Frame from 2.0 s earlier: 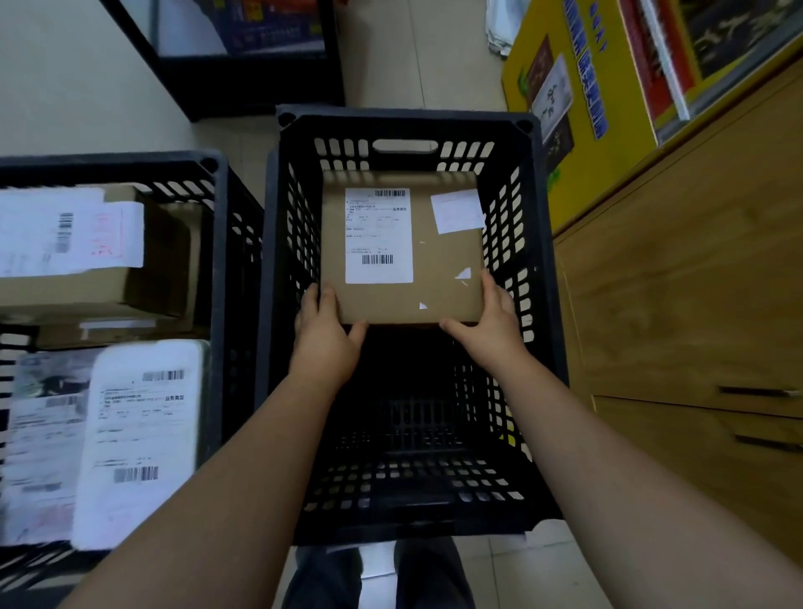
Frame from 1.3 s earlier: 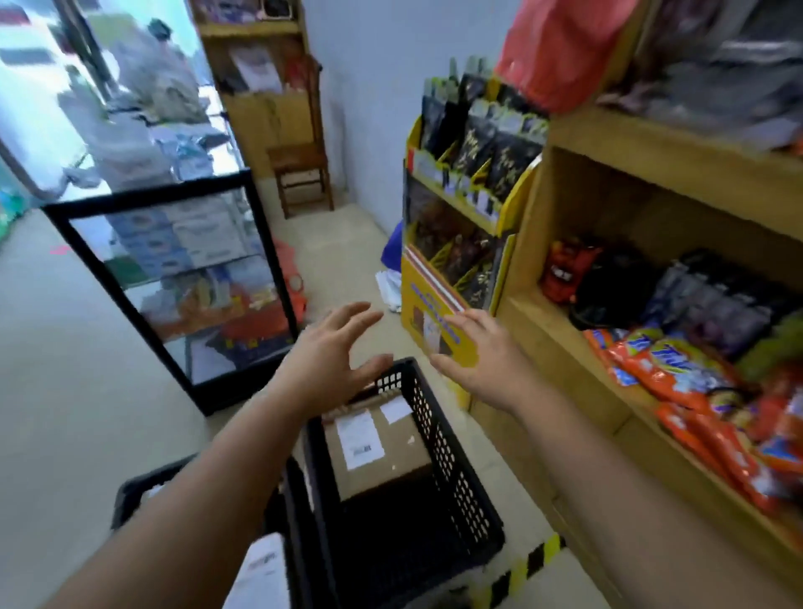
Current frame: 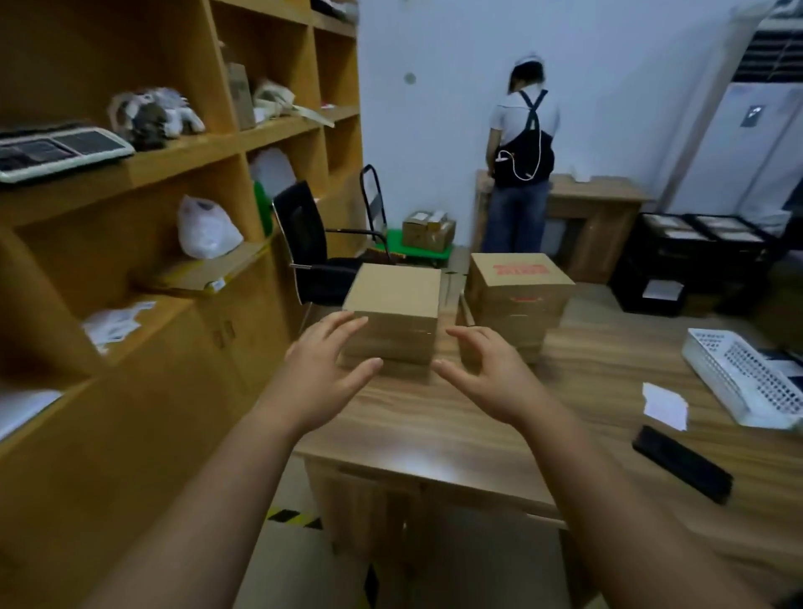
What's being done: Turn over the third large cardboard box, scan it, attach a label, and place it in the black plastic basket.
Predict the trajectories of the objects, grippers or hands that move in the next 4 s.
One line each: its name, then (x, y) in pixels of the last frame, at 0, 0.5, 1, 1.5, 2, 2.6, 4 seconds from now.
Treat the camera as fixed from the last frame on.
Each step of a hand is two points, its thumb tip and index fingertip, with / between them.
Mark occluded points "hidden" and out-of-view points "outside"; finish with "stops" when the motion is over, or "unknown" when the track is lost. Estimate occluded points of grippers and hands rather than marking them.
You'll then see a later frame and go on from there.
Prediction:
MAKEUP cardboard box with handwritten note: (518, 291) (518, 291) (518, 291) (514, 284) (526, 310) (500, 364) (551, 376)
left hand: (379, 356)/(367, 311) (407, 287)/(401, 264) (447, 288)/(442, 268) (500, 290)/(491, 272) (501, 323)/(498, 295) (519, 383)/(507, 338) (541, 389)/(522, 365)
right hand: (433, 359)/(445, 322) (446, 294)/(459, 277) (496, 269)/(503, 259) (543, 289)/(547, 273) (562, 327)/(568, 310) (551, 410)/(550, 397) (587, 385)/(592, 370)

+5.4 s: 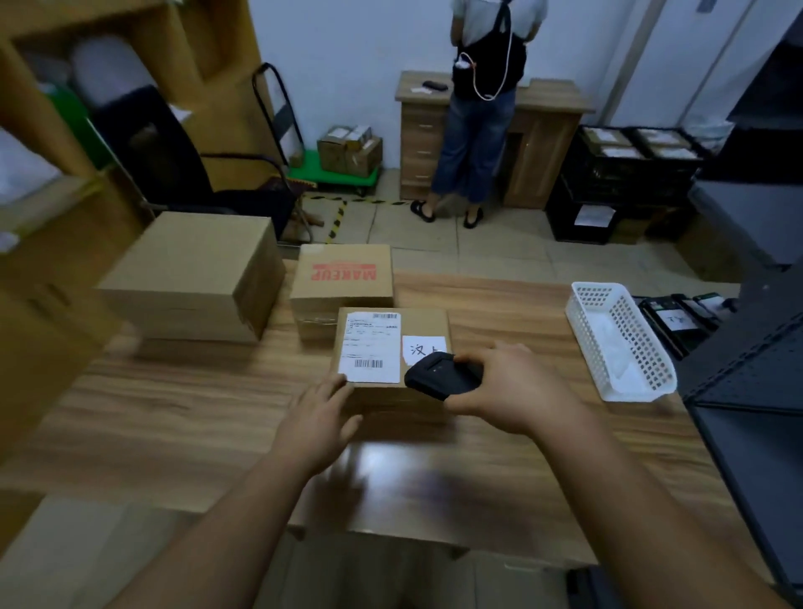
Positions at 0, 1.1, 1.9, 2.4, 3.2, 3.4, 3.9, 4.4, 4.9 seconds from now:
black handheld scanner phone: (445, 375) (503, 422) stops
white label with red stamp: (526, 389) (526, 389) (529, 385) (540, 364) (442, 167) (483, 154) (537, 89) (532, 80) (525, 92)
left hand: (360, 410)/(351, 377) (451, 365)/(437, 349) (452, 361)/(437, 340) (457, 356)/(441, 337) (423, 162)/(408, 149) (459, 144)/(446, 127) (527, 98)/(519, 57) (546, 118)/(530, 70) (559, 106)/(544, 58)
right hand: (447, 402)/(451, 366) (492, 454)/(501, 417) (545, 376)/(544, 376) (550, 355)/(551, 355) (475, 167)/(463, 175) (517, 160)/(502, 162) (559, 111)/(567, 106) (545, 118)/(544, 103) (563, 92)/(520, 88)

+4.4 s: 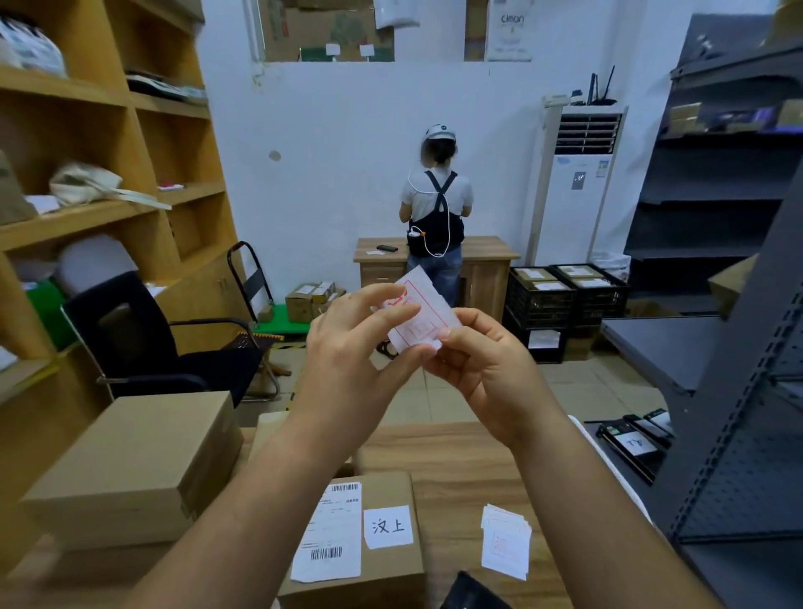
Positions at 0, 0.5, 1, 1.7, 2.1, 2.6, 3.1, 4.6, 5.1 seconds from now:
white label with red stamp: (417, 311) (411, 323) (416, 332) (413, 344) (428, 332) (375, 330) (346, 313) (420, 430) (356, 475)
left hand: (428, 343)/(415, 304) (435, 334)/(421, 298) (422, 334)/(425, 312) (419, 347)/(418, 333) (429, 359)/(431, 343) (358, 329)/(376, 331) (337, 314)/(352, 313) (415, 428)/(424, 432) (341, 473)/(339, 479)
right hand: (434, 333)/(431, 322) (438, 321)/(410, 316) (438, 333)/(419, 325) (425, 341)/(415, 344) (425, 350)/(415, 355) (410, 345)/(399, 346) (368, 327)/(362, 329) (412, 444)/(411, 424) (369, 466)/(359, 467)

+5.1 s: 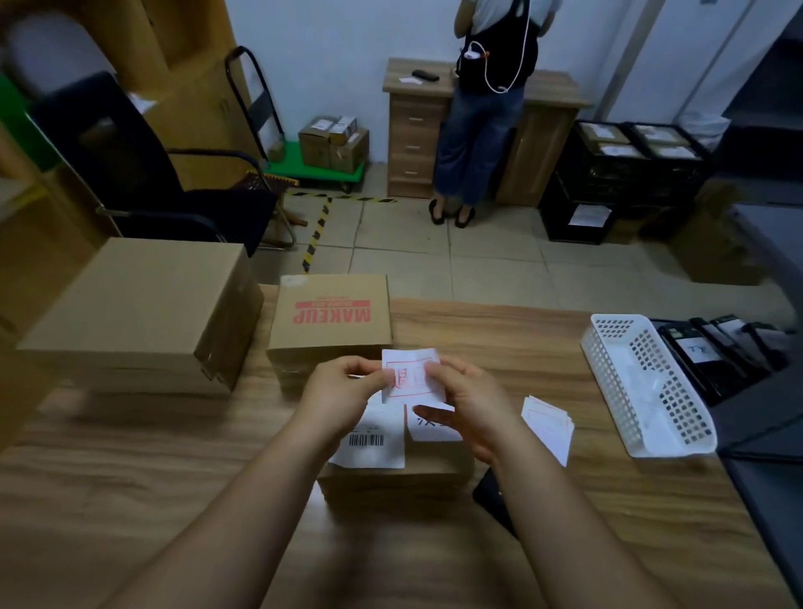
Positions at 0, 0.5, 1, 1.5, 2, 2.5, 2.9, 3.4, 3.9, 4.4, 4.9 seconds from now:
MAKEUP cardboard box with handwritten note: (397, 433) (397, 433) (397, 433) (397, 433) (397, 433) (416, 360) (235, 343) hidden hidden hidden hidden
white label with red stamp: (412, 375) (440, 373) (430, 376) (426, 378) (429, 381) (468, 305) (340, 195) hidden hidden hidden hidden
left hand: (391, 369)/(389, 376) (377, 410)/(369, 384) (377, 428)/(367, 408) (375, 425)/(367, 394) (353, 446)/(323, 400) (372, 474)/(331, 384) outside unknown
right hand: (427, 365)/(413, 365) (451, 368)/(457, 363) (450, 361)/(477, 349) (412, 401)/(417, 365) (454, 443)/(478, 413) (489, 458)/(498, 375) (403, 497)/(453, 310) unknown

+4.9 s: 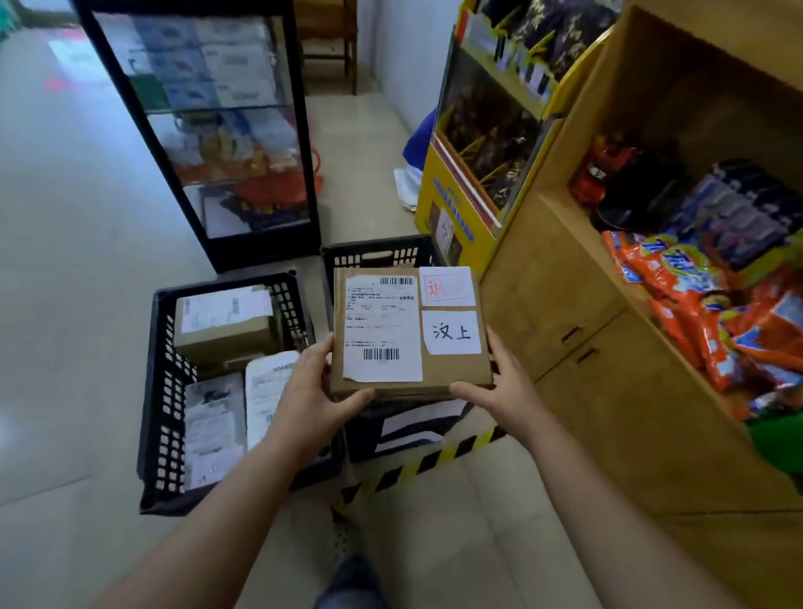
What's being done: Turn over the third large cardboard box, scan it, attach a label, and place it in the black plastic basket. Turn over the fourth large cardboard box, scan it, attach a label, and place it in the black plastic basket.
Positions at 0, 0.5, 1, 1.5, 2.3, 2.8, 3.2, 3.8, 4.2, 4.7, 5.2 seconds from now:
MAKEUP cardboard box with handwritten note: (410, 331) (420, 316) (413, 341) (403, 364) (399, 370) (400, 372) (400, 370) (401, 370) (403, 373) (403, 373) hidden
white label with red stamp: (447, 286) (438, 283) (428, 314) (416, 339) (414, 345) (414, 347) (409, 347) (412, 347) (419, 348) (419, 348) hidden
left hand: (370, 391)/(337, 329) (402, 351)/(371, 322) (407, 373)/(377, 350) (391, 392)/(371, 370) (388, 393)/(370, 378) (384, 395)/(366, 381) (384, 400)/(365, 371) (388, 386)/(363, 367) (399, 329)/(380, 300) (679, 300)/(684, 231) unknown
right hand: (448, 384)/(477, 318) (451, 342)/(466, 304) (446, 365)/(444, 329) (429, 387)/(432, 350) (427, 391)/(426, 349) (420, 383)/(426, 350) (410, 367)/(408, 336) (413, 367)/(413, 339) (426, 326)/(426, 298) (710, 357)/(758, 320) unknown

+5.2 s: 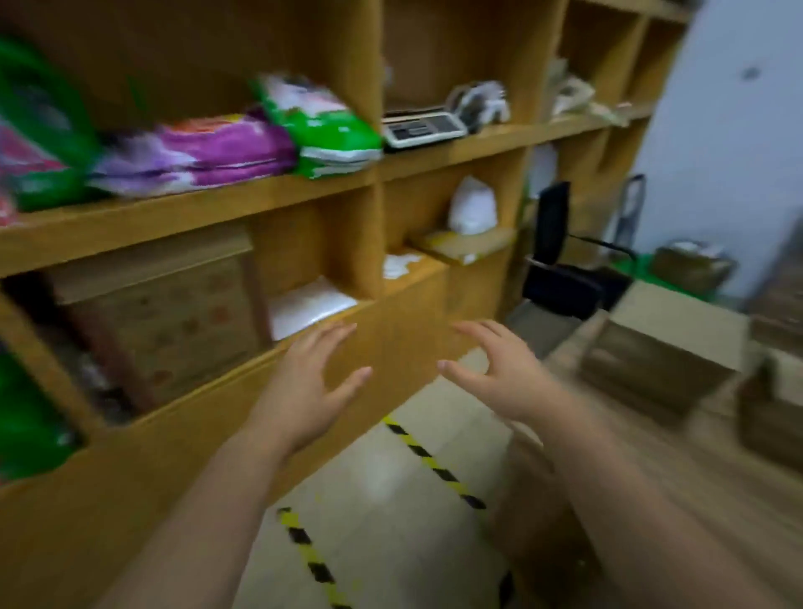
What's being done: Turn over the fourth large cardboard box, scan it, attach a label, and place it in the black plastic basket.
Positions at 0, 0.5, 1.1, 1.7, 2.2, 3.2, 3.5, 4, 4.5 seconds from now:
plain cardboard box with white torn strip: (671, 333) (671, 333) (671, 316) (716, 346) (797, 434) outside outside outside outside
left hand: (371, 365)/(358, 321) (669, 344)/(663, 311) (625, 329)/(599, 304) (675, 352)/(667, 314) (767, 470)/(787, 421) outside outside outside outside
right hand: (436, 357)/(446, 319) (717, 369)/(729, 350) (708, 350)/(743, 346) (771, 402)/(786, 401) outside outside outside outside outside

